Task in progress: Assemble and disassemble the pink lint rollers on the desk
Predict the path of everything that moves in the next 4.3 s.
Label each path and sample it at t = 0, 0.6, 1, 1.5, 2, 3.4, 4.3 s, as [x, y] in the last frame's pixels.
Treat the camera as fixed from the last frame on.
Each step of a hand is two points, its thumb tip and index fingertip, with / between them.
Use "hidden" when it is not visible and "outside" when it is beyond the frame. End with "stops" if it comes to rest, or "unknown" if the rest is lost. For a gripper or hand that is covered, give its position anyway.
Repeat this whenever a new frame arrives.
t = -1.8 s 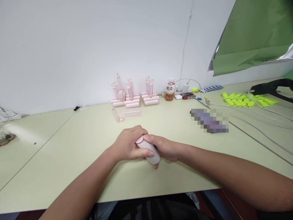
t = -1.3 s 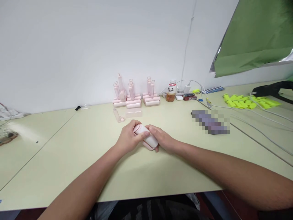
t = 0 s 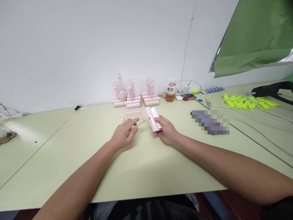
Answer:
pink lint roller head with white roll: [154, 119] [152, 122] [150, 125] [149, 127] [155, 133] [159, 157] [162, 162]
clear pink roller handle: [139, 123] [140, 126] [139, 128] [138, 129] [141, 133] [141, 132] [141, 139]
pink handle cap with hanging loop: [122, 119] [122, 119] [122, 119] [122, 119] [122, 119] [132, 128] [136, 134]
left hand: [135, 128]/[139, 119] [137, 131]/[141, 124] [137, 131]/[141, 126] [137, 132]/[140, 127] [143, 135]/[143, 130] [136, 124]/[136, 122] [136, 130]/[139, 133]
right hand: [154, 119]/[154, 118] [151, 123]/[151, 119] [149, 126]/[150, 121] [146, 132]/[146, 122] [160, 115]/[141, 133] [147, 147]/[154, 151] [148, 151]/[156, 155]

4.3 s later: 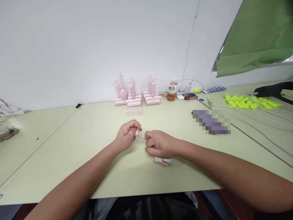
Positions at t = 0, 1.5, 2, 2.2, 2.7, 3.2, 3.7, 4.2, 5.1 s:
pink lint roller head with white roll: [162, 161] [152, 127] [148, 120] [148, 120] [146, 119] [146, 119] [143, 120] [141, 127] [163, 94]
clear pink roller handle: [142, 137] [164, 112] [160, 114] [160, 115] [159, 114] [159, 113] [159, 113] [151, 113] [169, 80]
pink handle cap with hanging loop: [136, 133] [172, 103] [175, 108] [175, 109] [174, 108] [174, 108] [172, 108] [158, 104] [173, 72]
translucent roller cover: [134, 112] [130, 122] [138, 122] [139, 122] [139, 121] [140, 121] [140, 121] [139, 127] [162, 95]
left hand: [137, 129]/[140, 131] [132, 119]/[126, 115] [141, 123]/[137, 117] [142, 123]/[137, 117] [142, 123]/[136, 116] [142, 121]/[138, 115] [142, 120]/[140, 117] [141, 120]/[142, 119] [151, 130]/[151, 128]
right hand: [149, 149]/[156, 154] [157, 115]/[157, 108] [160, 118]/[160, 107] [158, 117]/[160, 107] [157, 117]/[159, 105] [158, 117]/[158, 107] [152, 122]/[150, 119] [151, 125]/[150, 125] [165, 88]/[165, 86]

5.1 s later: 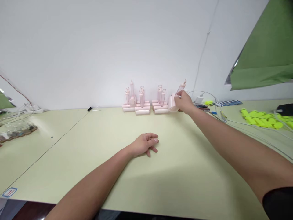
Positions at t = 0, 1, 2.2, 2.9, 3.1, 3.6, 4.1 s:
pink lint roller head with white roll: [173, 103] [165, 99] stops
clear pink roller handle: [180, 90] [166, 85] stops
pink handle cap with hanging loop: [185, 83] [166, 78] stops
translucent roller cover: [171, 104] [166, 101] stops
pink lint roller frame: [133, 101] [133, 101] [143, 100] [129, 123] [132, 124] [154, 128] [153, 134]
clear pink roller handle: [132, 89] [132, 89] [132, 90] [114, 121] [118, 122] [141, 128] [136, 148]
white adhesive roll: hidden hidden [148, 104] [135, 123] [137, 125] [160, 129] [159, 139]
translucent roller cover: [133, 104] [133, 104] [149, 107] [163, 119] [163, 119] [167, 119] [167, 119]
left hand: [159, 140]/[159, 138] [159, 145]/[160, 145] [125, 76]/[125, 78] [127, 118]/[128, 123] [132, 120]/[131, 126] [154, 135]/[150, 144] [159, 139]/[154, 131]
right hand: [175, 98]/[175, 95] [169, 91]/[171, 88] [154, 115]/[149, 115] [167, 123]/[164, 114] [168, 122]/[163, 115] [156, 137]/[157, 128] [153, 144]/[152, 136]

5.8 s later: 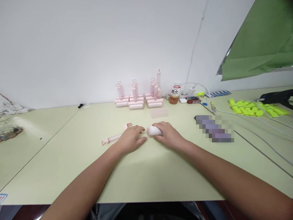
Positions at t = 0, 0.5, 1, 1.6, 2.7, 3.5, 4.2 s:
white adhesive roll: [155, 131] [154, 135] [153, 133] [152, 129] [147, 127] [139, 120] [132, 117]
round pink end cap: [150, 131] [148, 135] [145, 133] [141, 131] hidden hidden hidden
round pink end cap: hidden hidden hidden [163, 129] [158, 131] [162, 162] [146, 134]
left hand: [145, 138]/[145, 132] [146, 139]/[149, 136] [143, 137]/[147, 131] [142, 135]/[140, 136] [141, 125]/[139, 128] [133, 118]/[133, 121] [125, 116]/[126, 120]
right hand: [156, 136]/[151, 128] [155, 140]/[149, 132] [154, 139]/[150, 129] [156, 131]/[155, 125] [155, 131]/[152, 126] [163, 154]/[154, 152] [146, 135]/[148, 133]

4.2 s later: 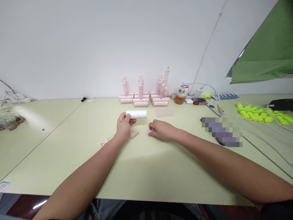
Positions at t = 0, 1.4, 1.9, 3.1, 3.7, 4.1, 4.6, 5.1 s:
pink lint roller frame: [134, 134] [134, 134] [134, 134] [134, 134] [134, 134] [134, 134] [134, 134] [151, 132]
clear pink roller handle: [108, 141] [108, 141] [108, 141] [108, 141] [108, 141] [108, 141] [108, 141] [142, 133]
white adhesive roll: [136, 114] [139, 116] [139, 117] [177, 109] stops
round pink end cap: [150, 133] [167, 122] [167, 122] [167, 122] [167, 122] [167, 122] [165, 121] [168, 120]
left hand: [130, 113]/[130, 116] [133, 114]/[132, 117] [133, 115]/[133, 117] [170, 120]/[166, 108] [167, 120]/[164, 110] [164, 120]/[163, 110] [137, 110]/[138, 108] [143, 135]/[143, 133]
right hand: [150, 134]/[151, 132] [168, 124]/[167, 110] [164, 122]/[165, 110] [173, 110]/[177, 100] [170, 114]/[175, 106] [173, 117]/[175, 119] [169, 122]/[166, 123] [154, 128]/[150, 131]

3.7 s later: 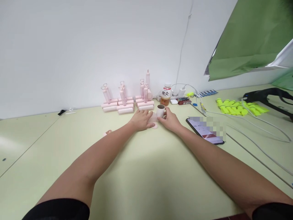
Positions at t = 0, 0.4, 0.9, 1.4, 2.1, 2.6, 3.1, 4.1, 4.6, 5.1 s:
pink lint roller frame: [109, 133] [109, 133] [109, 133] [138, 140] [133, 148] [132, 150] [136, 154] [144, 121] [148, 124] [150, 125]
clear pink roller handle: [90, 160] [90, 160] [90, 160] [127, 146] hidden hidden [105, 131] [130, 129] [138, 129] [141, 129]
left hand: [155, 124]/[152, 114] [152, 124]/[150, 114] [122, 119]/[124, 115] [129, 147]/[129, 145] [134, 153]/[131, 152] [138, 148]/[130, 149] [111, 131]/[108, 134] [134, 132]/[132, 133] [138, 130]/[137, 131] [140, 130]/[139, 132]
right hand: [158, 117]/[161, 108] [160, 121]/[162, 122] [156, 126]/[154, 127] [139, 138]/[136, 141] [137, 150]/[143, 155] [135, 152]/[139, 155] [141, 154]/[143, 154] [142, 153]/[143, 133] [141, 153]/[142, 132] [141, 151]/[142, 130]

